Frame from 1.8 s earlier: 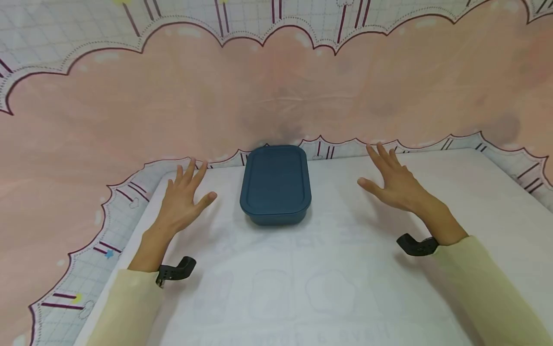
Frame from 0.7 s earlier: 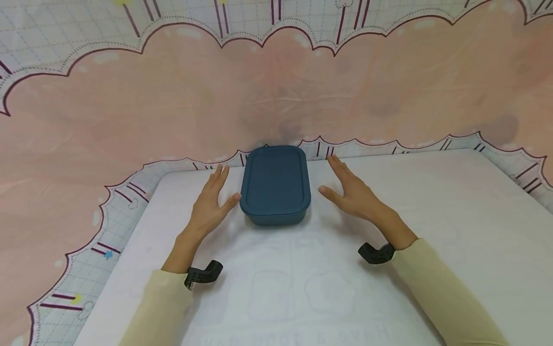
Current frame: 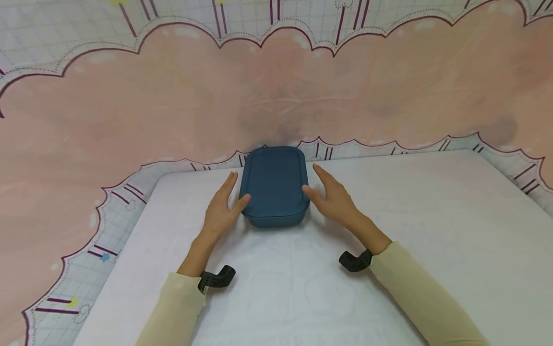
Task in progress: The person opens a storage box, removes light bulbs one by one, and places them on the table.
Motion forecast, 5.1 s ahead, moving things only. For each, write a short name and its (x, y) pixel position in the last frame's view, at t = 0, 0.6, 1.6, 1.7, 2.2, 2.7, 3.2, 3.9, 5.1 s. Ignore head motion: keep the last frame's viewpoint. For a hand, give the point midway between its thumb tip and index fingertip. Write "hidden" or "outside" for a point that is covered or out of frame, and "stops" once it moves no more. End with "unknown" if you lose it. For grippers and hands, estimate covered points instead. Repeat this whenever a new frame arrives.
blue storage box lid: (275, 182) (274, 181) (275, 181) (275, 180) (274, 180) (274, 177) (271, 173) (260, 168) (222, 176)
left hand: (238, 184) (237, 187) (240, 189) (240, 189) (239, 188) (239, 185) (236, 181) (224, 178) (183, 188)

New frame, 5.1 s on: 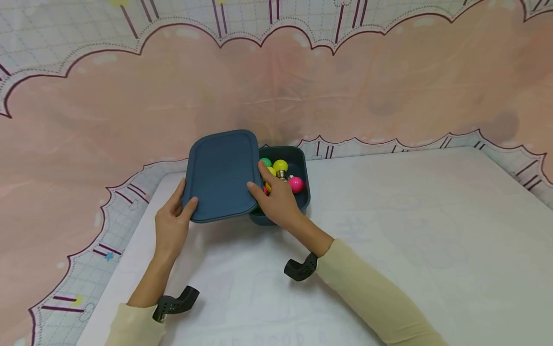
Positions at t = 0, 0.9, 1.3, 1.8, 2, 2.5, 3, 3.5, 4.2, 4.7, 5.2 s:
blue storage box lid: (223, 175) (201, 180) (195, 183) (185, 186) (185, 188) (187, 192) (194, 198) (199, 202) (201, 207) (200, 210) (199, 211)
left hand: (185, 187) (161, 192) (153, 195) (143, 197) (142, 198) (145, 200) (152, 206) (159, 210) (162, 213) (161, 216) (161, 218)
right hand: (248, 173) (225, 181) (217, 187) (208, 191) (207, 193) unknown

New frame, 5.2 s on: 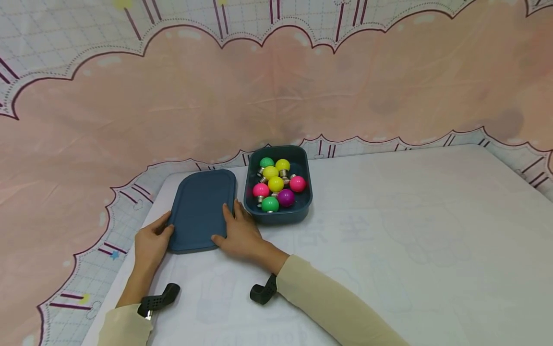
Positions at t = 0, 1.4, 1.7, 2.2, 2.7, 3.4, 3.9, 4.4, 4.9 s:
left hand: (165, 217) (168, 219) (165, 211) (190, 194) (219, 185) (245, 191) stops
right hand: (213, 219) (212, 221) (205, 222) (234, 206) (265, 183) (272, 191) (273, 196) (274, 202) (272, 195)

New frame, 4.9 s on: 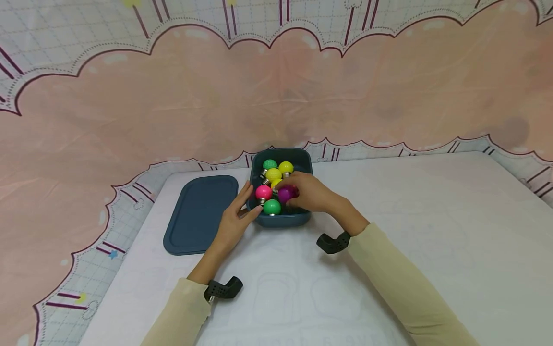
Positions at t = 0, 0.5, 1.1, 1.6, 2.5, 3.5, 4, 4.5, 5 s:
purple light bulb: (285, 194) (293, 179) (306, 167) (322, 158) (330, 167) (331, 175) stops
right hand: (276, 197) (283, 182) (299, 167) (311, 157) (322, 160) (324, 171) stops

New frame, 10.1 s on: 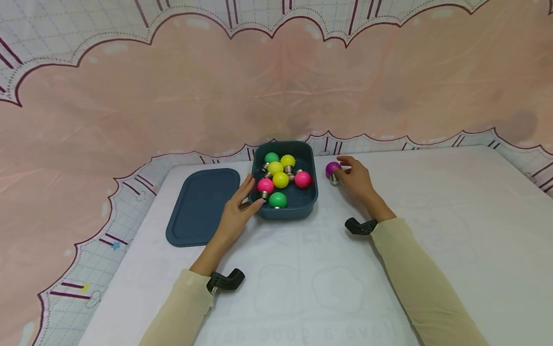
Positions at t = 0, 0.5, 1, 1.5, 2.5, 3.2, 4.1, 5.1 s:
right hand: (330, 163) (330, 164) (329, 165) (330, 165) (330, 166) (325, 155) (290, 163) (283, 173)

